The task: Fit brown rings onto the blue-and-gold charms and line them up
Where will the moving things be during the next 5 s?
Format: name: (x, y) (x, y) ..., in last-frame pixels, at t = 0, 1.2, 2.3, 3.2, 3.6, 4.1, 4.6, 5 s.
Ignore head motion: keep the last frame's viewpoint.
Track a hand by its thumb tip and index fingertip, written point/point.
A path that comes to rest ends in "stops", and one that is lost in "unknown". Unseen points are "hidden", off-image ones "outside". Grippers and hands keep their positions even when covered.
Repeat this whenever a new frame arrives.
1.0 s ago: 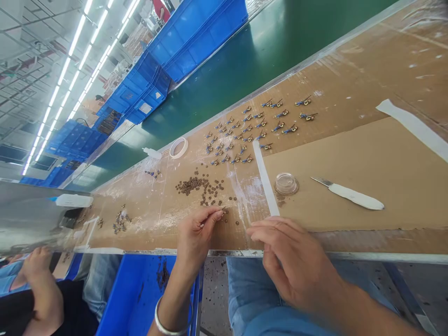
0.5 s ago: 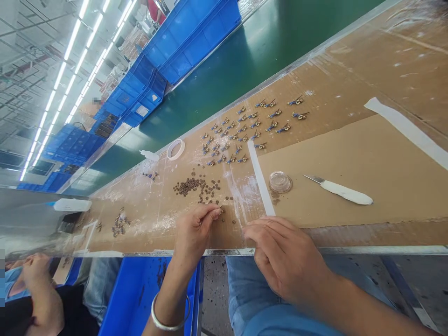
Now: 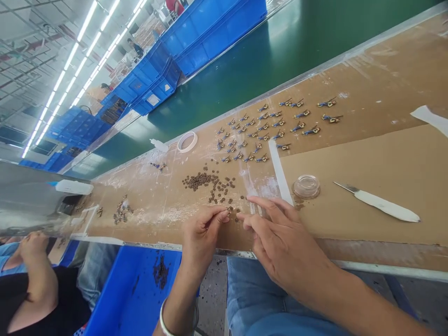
blue-and-gold charm: (230, 212) (232, 212) (230, 212) (234, 209) (235, 208) (235, 211) (251, 251) (264, 268)
left hand: (225, 212)/(229, 214) (225, 212)/(230, 213) (224, 213)/(230, 215) (231, 211)/(233, 211) (233, 210)/(235, 212) (232, 214)/(235, 213) (242, 260)/(249, 255) (249, 284)/(272, 278)
right hand: (259, 230)/(245, 228) (259, 226)/(243, 220) (257, 231)/(241, 227) (285, 242)/(265, 237) (285, 242)/(265, 231) (284, 239)/(268, 236) (266, 255)/(257, 253) (281, 269)/(264, 269)

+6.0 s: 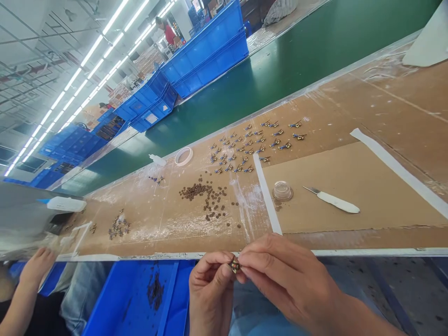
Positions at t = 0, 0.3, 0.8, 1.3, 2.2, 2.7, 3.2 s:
blue-and-gold charm: (235, 266) (237, 266) (234, 252) (233, 144) hidden hidden hidden
batch of blue-and-gold charms with rings: (248, 147) (248, 147) (248, 147) (248, 147) (242, 141) (235, 103) (257, 57)
left hand: (231, 265)/(228, 259) (232, 271)/(229, 266) (230, 251)/(228, 248) (234, 139)/(232, 144) (248, 154)/(247, 126) (239, 101)/(237, 89) (179, 107)/(174, 92)
right hand: (251, 267)/(239, 268) (252, 268)/(241, 269) (259, 260)/(245, 254) (346, 167)/(328, 165) (246, 157)/(245, 131) (243, 106)/(241, 97) (207, 170)/(198, 169)

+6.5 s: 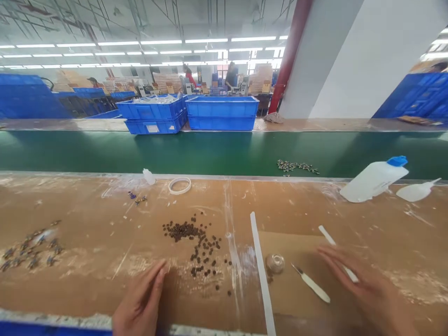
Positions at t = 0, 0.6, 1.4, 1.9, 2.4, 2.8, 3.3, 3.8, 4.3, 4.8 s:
large white glue bottle with blue cap: (372, 181) (372, 181) (372, 181) (372, 181) (368, 174) (346, 167) (262, 249) (240, 307) (233, 294) (241, 292)
left hand: (164, 275)/(167, 261) (206, 278)/(214, 270) (219, 240)/(218, 245) (216, 246)/(213, 244) unknown
right hand: (326, 274)/(316, 259) (319, 285)/(309, 270) (326, 282)/(315, 269) (374, 198)/(387, 193) (376, 165)/(390, 161) (350, 162)/(382, 150) (331, 228)/(325, 200) (398, 249)/(396, 236) (412, 252)/(411, 240) (415, 253)/(417, 241)

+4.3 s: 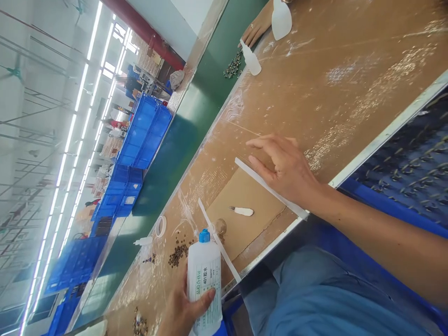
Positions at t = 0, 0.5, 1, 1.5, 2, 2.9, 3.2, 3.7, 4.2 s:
large white glue bottle with blue cap: (204, 285) (202, 283) (199, 283) (197, 282) (195, 279) (197, 276) (196, 276) (159, 224) (190, 125)
left hand: (210, 284)/(197, 254) (210, 282)/(198, 251) (208, 281)/(195, 249) (205, 282)/(193, 250) (203, 281)/(194, 248) (205, 276)/(196, 248) (205, 275)/(194, 248) (168, 228)/(164, 218) (198, 123)/(187, 118)

